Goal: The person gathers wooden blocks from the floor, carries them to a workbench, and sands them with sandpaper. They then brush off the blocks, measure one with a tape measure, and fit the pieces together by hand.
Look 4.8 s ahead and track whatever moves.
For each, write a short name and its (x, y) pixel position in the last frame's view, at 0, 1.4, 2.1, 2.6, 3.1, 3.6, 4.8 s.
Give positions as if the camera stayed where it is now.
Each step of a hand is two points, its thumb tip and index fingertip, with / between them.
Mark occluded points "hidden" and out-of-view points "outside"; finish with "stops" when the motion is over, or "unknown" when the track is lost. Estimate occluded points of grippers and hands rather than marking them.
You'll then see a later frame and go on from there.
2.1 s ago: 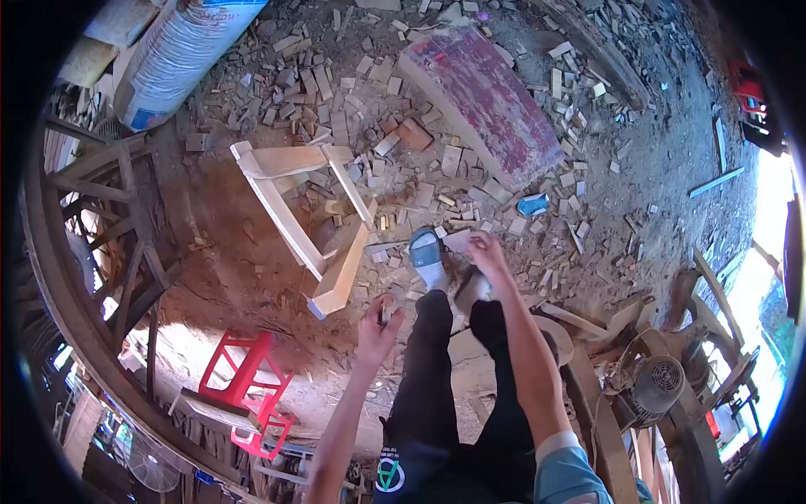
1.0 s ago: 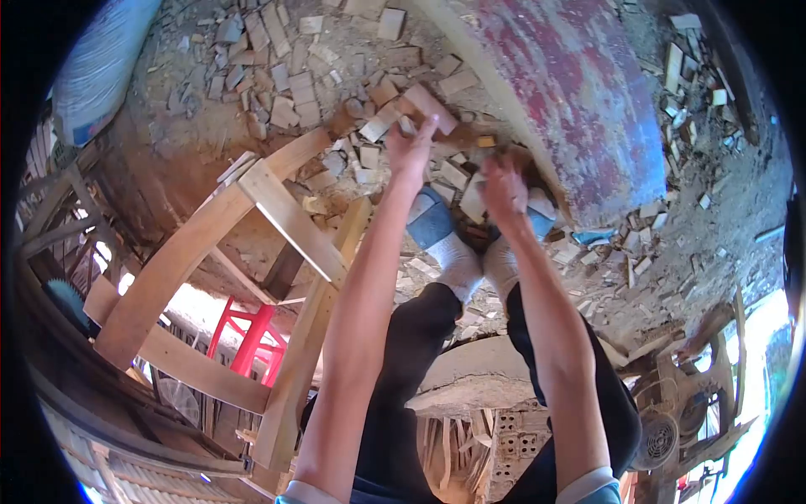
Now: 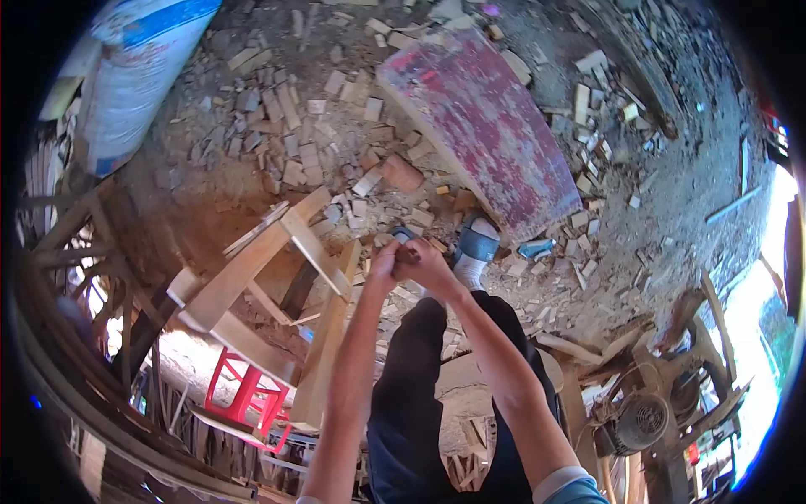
wooden chair frame: (264, 302) (424, 311) (603, 167) (610, 176) (603, 166) stops
bunch of small wooden blocks: (403, 256) (369, 435) (461, 382) (373, 387) (365, 391) (328, 363) (276, 212)
left hand: (398, 238)/(402, 239) (374, 447)/(377, 412) (483, 401)/(471, 365) (380, 385)/(386, 375) (377, 387)/(376, 383) (340, 365)/(338, 360) (282, 203)/(275, 211)
right hand: (398, 264)/(404, 249) (360, 457)/(354, 426) (731, 170)/(713, 159) (709, 341)/(695, 296) (667, 460)/(707, 412) outside/(429, 503) (257, 62)/(246, 53)

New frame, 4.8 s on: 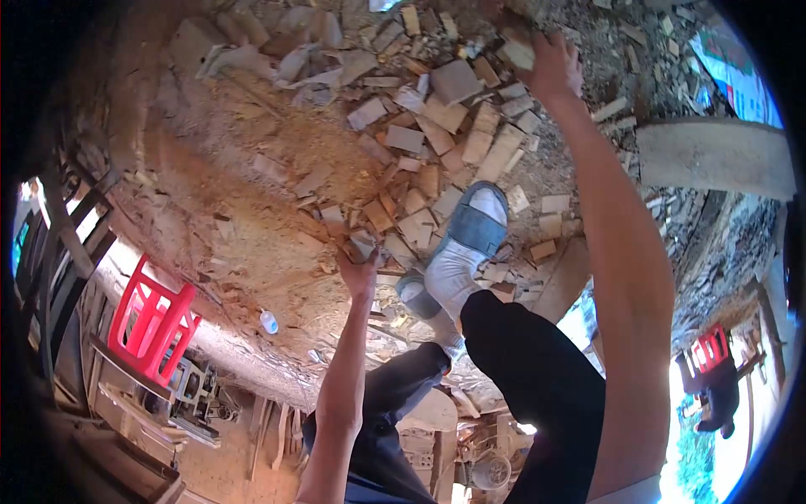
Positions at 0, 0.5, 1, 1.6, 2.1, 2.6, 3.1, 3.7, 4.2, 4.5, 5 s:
bunch of small wooden blocks: (358, 244) (365, 266) (377, 298) (396, 385) (407, 357) (367, 291) (407, 323) outside outside outside outside
left hand: (378, 245)/(353, 236) (382, 266)/(366, 254) (387, 296)/(389, 285) (393, 376)/(398, 357) (408, 356)/(405, 332) (381, 284)/(376, 269) (415, 319)/(407, 300) outside outside outside outside
right hand: (531, 67)/(535, 35) (539, 125)/(550, 103) (394, 295)/(399, 272) (430, 388)/(431, 370) (434, 336)/(437, 319) (477, 183)/(514, 161) (445, 351)/(447, 319) outside outside outside outside

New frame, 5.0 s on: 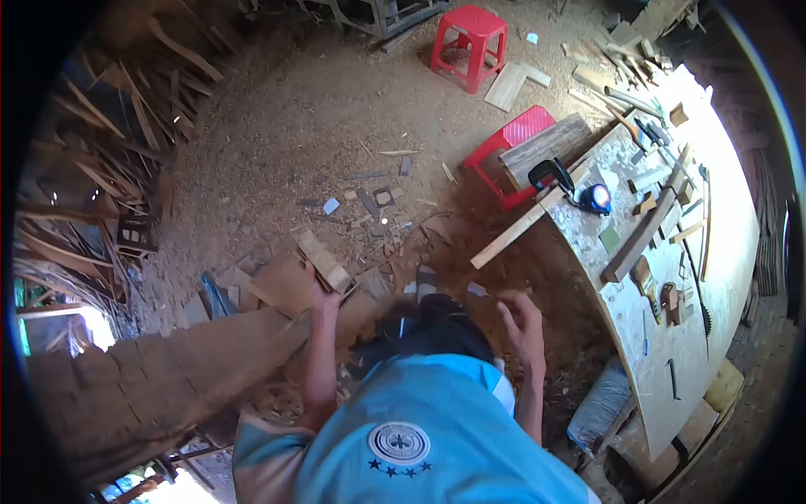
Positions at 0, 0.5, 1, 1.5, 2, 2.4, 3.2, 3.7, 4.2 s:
bunch of small wooden blocks: (322, 261) (329, 110) (456, 13) (573, 33) (629, 64) (662, 77) (667, 105) stops
claw hammer with wooden handle: (633, 101) (633, 101) (633, 101) (633, 101) (644, 106) (645, 99) (610, 139) stops
thick pale wooden block: (679, 115) (679, 115) (679, 115) (679, 115) (679, 115) (679, 115) (683, 118) (713, 125) (716, 145)
left hand: (307, 263)/(322, 248) (313, 103)/(329, 100) (449, 4)/(464, 15) (574, 25)/(578, 40) (631, 58)/(631, 69) (659, 74)/(664, 84) (683, 104)/(697, 116) (712, 113)/(718, 118) (713, 134)/(724, 141)
right hand: (502, 304)/(502, 297) (476, 139)/(484, 154) (498, 39)/(500, 44) (598, 48)/(605, 54) (634, 92)/(645, 103) (628, 73)/(633, 82) (652, 114)/(659, 120) (672, 127)/(686, 137) (675, 110)/(687, 122)

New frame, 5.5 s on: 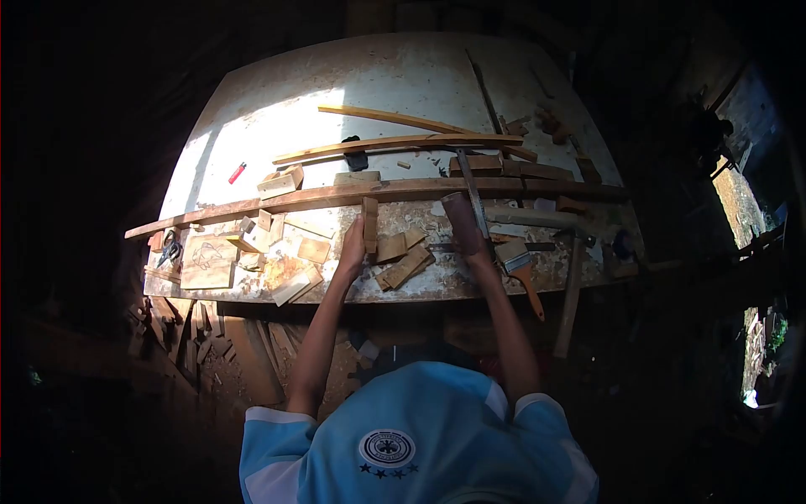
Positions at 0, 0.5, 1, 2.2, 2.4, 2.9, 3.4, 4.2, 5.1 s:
bunch of small wooden blocks: (405, 266) (402, 269) (398, 271) (379, 226) stops
small wooden block: (369, 224) (378, 228) (322, 264) (426, 235) (440, 248) (403, 257) (402, 281) (403, 242) (395, 267)
reddish-brown sandpaper: (461, 220) (379, 243) (320, 283) (407, 256) (406, 275) (389, 277) (388, 274) (393, 276) (382, 270)
flat rectangular wooden block: (390, 247) (386, 246) (382, 245) (343, 215) stops
left hand: (357, 213)/(375, 217) (360, 223)/(378, 223) (321, 269)/(325, 266) (388, 271)/(396, 248) (390, 292)/(402, 275) (392, 306)/(394, 277) (391, 305)/(391, 282) (391, 305)/(393, 282) (380, 258)/(371, 242)
right hand: (454, 231)/(453, 232) (375, 238)/(388, 236) (401, 286)/(386, 249) (412, 253)/(418, 233) (434, 244)/(427, 237) (399, 261)/(406, 241) (403, 282)/(407, 266) (404, 246)/(409, 232) (392, 260)/(392, 248)

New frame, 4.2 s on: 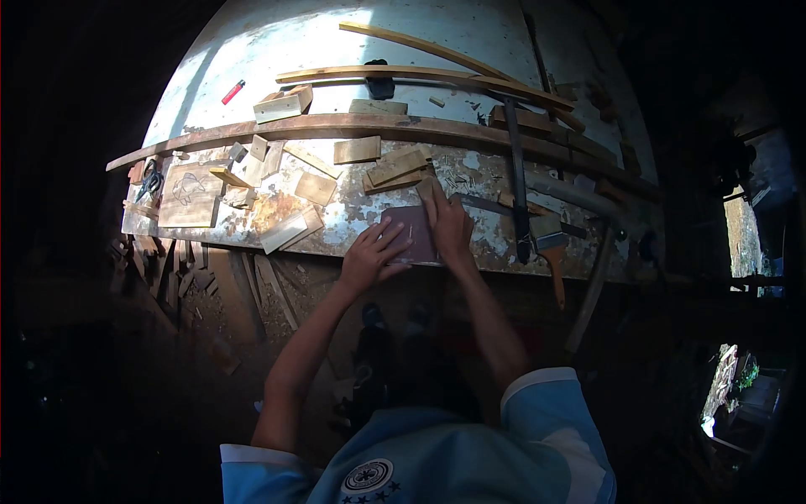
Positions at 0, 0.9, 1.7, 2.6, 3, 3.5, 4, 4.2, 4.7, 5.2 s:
small wooden block: (429, 195) (416, 225) (394, 225) (398, 225) (390, 238) (384, 244) (404, 236) stops
reddish-brown sandpaper: (411, 234) (401, 226) (458, 204) (417, 210) (400, 218) (387, 226) (427, 231) stops
left hand: (404, 267)/(409, 241) (400, 211)/(391, 189) (391, 234)/(376, 222) (404, 233)/(402, 240) (400, 243)/(393, 248) (389, 257)/(384, 263) (412, 251)/(396, 235) (407, 238)/(403, 204) (407, 222)/(405, 221) (408, 227)/(405, 229)
right hand: (430, 200)/(438, 184) (415, 216)/(416, 201) (453, 209)/(457, 198) (400, 241)/(409, 199) (401, 248)/(398, 209) (410, 252)/(386, 215) (437, 254)/(417, 216) (435, 256)/(423, 212) (414, 259)/(414, 229) (418, 255)/(418, 219)

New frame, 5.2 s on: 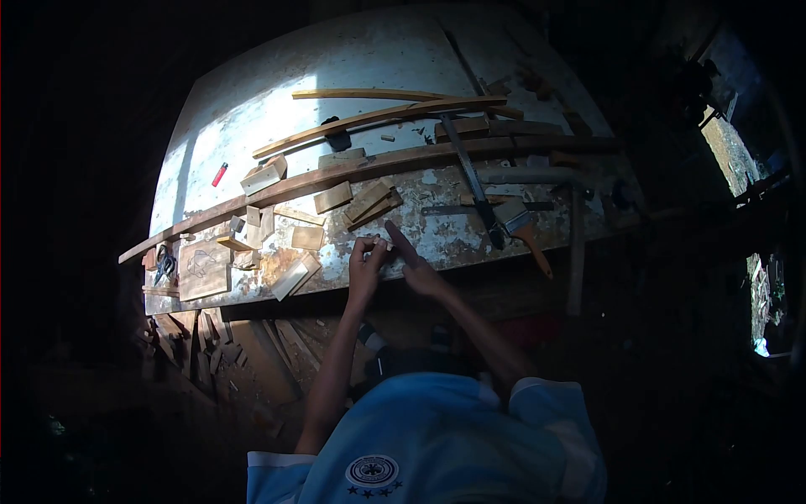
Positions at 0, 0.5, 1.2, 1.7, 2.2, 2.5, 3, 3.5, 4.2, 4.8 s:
small wooden block: (382, 252) (377, 250) (383, 253) (379, 244) (377, 250) (381, 255) (400, 253) (405, 246) (404, 258) (402, 260)
reddish-brown sandpaper: (401, 243) (398, 239) (387, 240) (392, 235) (383, 240) (372, 243) (408, 239) (421, 242) (414, 249) (411, 246)
left hand: (382, 243)/(382, 246) (372, 255)/(372, 257) (383, 252)/(376, 258) (378, 251)/(368, 257) (385, 254)/(371, 258) (384, 257)/(372, 261) (395, 261)/(391, 261) (407, 256)/(403, 248) (397, 253)/(398, 245) (395, 257)/(392, 248)
right hand: (402, 267)/(394, 238) (407, 264)/(398, 237) (405, 260)/(379, 228) (405, 256)/(388, 227) (401, 260)/(382, 232) (398, 262)/(375, 236) (424, 264)/(406, 231) (429, 267)/(423, 239) (418, 272)/(408, 238) (415, 266)/(408, 241)

